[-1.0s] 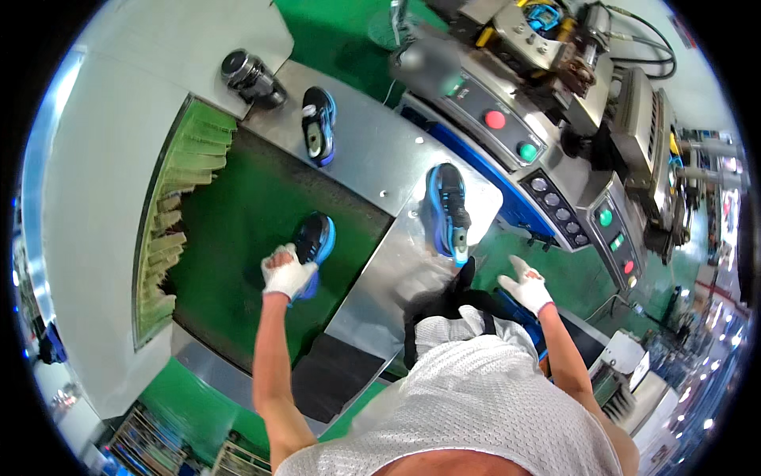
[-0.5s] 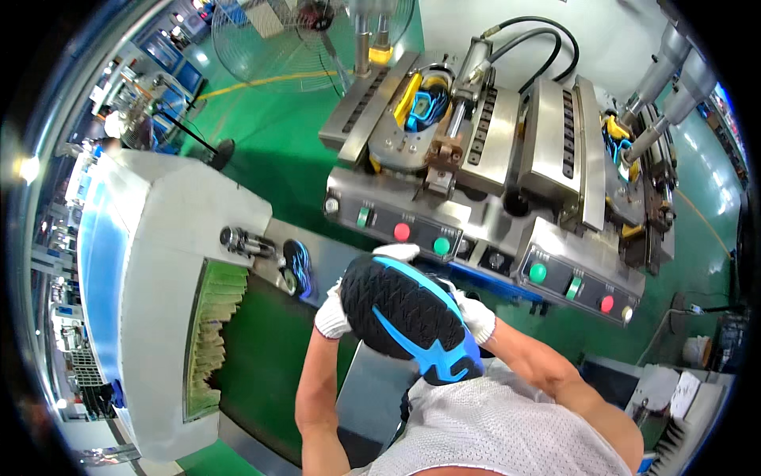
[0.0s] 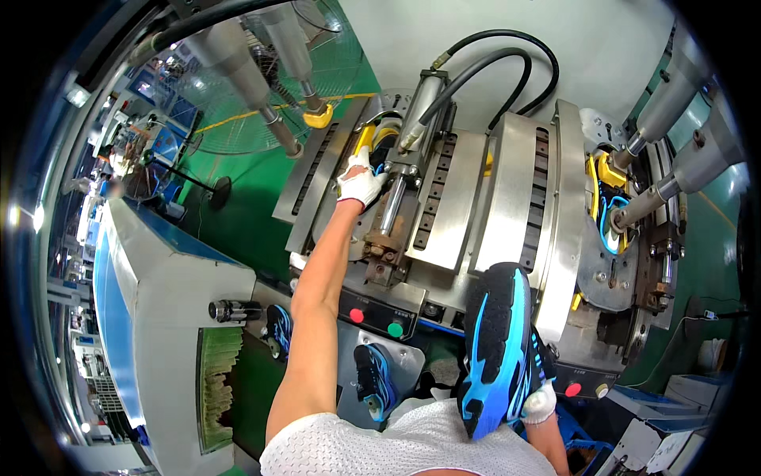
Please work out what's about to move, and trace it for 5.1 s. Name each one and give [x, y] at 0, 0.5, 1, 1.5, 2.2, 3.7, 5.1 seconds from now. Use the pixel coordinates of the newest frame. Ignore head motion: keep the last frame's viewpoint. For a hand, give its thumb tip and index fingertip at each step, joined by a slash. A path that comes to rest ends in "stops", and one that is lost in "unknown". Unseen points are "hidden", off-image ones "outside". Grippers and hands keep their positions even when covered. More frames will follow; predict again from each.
black and blue sneaker: [499, 351] [414, 285] [397, 164] [383, 164] [352, 164] stops
black and blue sneaker: [375, 380] [375, 380] [375, 380] [375, 380] [376, 376] outside hidden
black and blue sneaker: [380, 152] [310, 225] [316, 397] [342, 408] [345, 401] outside hidden
left hand: [386, 172]/[364, 150] [307, 238]/[281, 210] [322, 408]/[301, 401] [362, 419]/[340, 421] [364, 417]/[345, 408] outside/[650, 473] [228, 353]/[222, 347]
right hand: [529, 404]/[522, 335] [447, 308]/[449, 291] [393, 151]/[399, 149] [373, 148]/[376, 150] [390, 383]/[404, 349] outside [497, 434]/[514, 424]

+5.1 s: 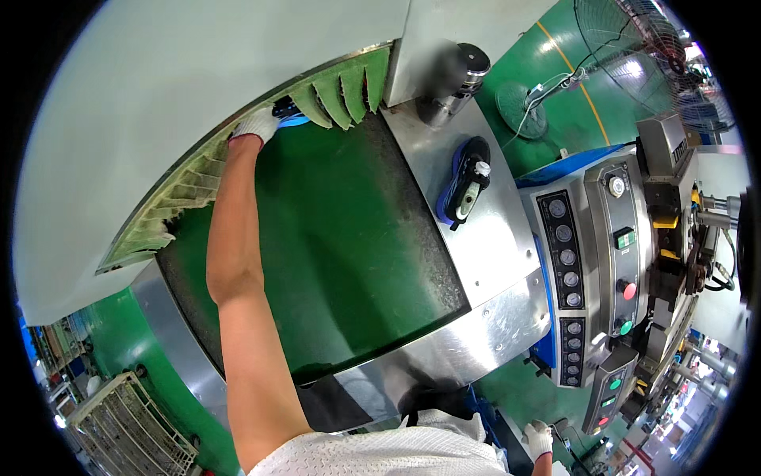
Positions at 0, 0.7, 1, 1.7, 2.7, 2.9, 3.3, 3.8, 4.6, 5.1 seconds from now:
black and blue sneaker: hidden [673, 363] [673, 363] [648, 335] [537, 371] [507, 328] [504, 316] [502, 325] [505, 318] [527, 318]
black and blue sneaker: [287, 113] [444, 354] [580, 414] [572, 431] [645, 329] [648, 338] [660, 355] stops
black and blue sneaker: hidden hidden hidden hidden hidden hidden hidden hidden [322, 185] [516, 378]
left hand: [275, 115]/[269, 98] [425, 359]/[411, 332] [553, 402]/[574, 381] [646, 341]/[651, 322] [521, 389]/[512, 354] [503, 344]/[482, 329] [507, 340]/[492, 306] [329, 163]/[321, 151] [319, 202]/[300, 177] [504, 402]/[498, 361]
right hand: [527, 425]/[533, 421] [515, 387]/[512, 373] [550, 429]/[562, 414] [553, 448]/[553, 446] [645, 324]/[642, 329] [651, 330]/[647, 328] [574, 353]/[605, 339] [493, 352]/[523, 331] [495, 334]/[520, 321] [544, 375]/[527, 360]

